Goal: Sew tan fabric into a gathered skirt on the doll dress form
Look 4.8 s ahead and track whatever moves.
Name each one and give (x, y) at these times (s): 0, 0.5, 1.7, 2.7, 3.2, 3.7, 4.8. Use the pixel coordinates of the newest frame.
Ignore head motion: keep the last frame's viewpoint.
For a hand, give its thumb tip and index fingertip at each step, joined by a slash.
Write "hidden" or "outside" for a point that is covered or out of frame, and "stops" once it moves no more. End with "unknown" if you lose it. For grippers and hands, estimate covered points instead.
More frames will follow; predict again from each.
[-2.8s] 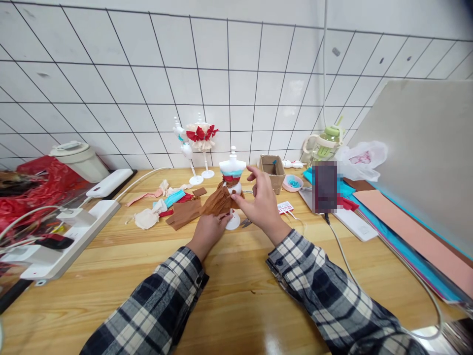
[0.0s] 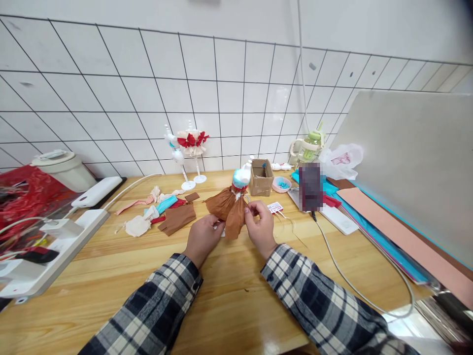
doll dress form with tan skirt: (236, 194) (237, 193) (214, 183) stops
tan fabric piece: (177, 218) (177, 218) (177, 218) (177, 218) (180, 214) (164, 211) (215, 242)
left hand: (222, 223)/(222, 226) (223, 222)/(222, 226) (215, 215)/(215, 214) (209, 212)/(208, 205) (182, 224)/(181, 221) (160, 211)/(152, 201) (215, 247)/(220, 233)
right hand: (247, 210)/(246, 213) (236, 215)/(249, 204) (229, 227)/(231, 222) (248, 220)/(239, 220) (245, 222)/(239, 220) (246, 219)/(242, 216) (227, 229)/(232, 225)

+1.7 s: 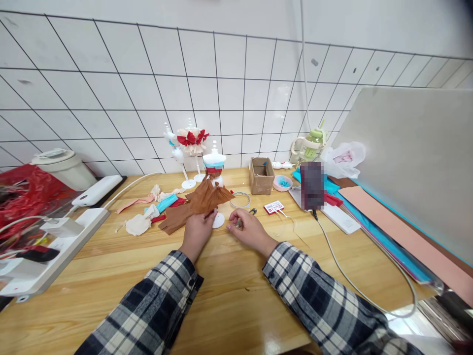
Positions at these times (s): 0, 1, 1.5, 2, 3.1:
tan fabric piece: (174, 219) (174, 219) (181, 213) (164, 210) (215, 241)
small thread snips: (251, 212) (240, 222) (239, 221) (242, 218) (237, 220)
left hand: (215, 214)/(215, 213) (209, 211)/(208, 204) (182, 222)/(182, 220) (160, 210)/(152, 200) (216, 246)/(220, 232)
right hand: (229, 226)/(231, 221) (249, 219)/(240, 219) (246, 221)/(239, 219) (247, 217)/(243, 215) (228, 228)/(232, 224)

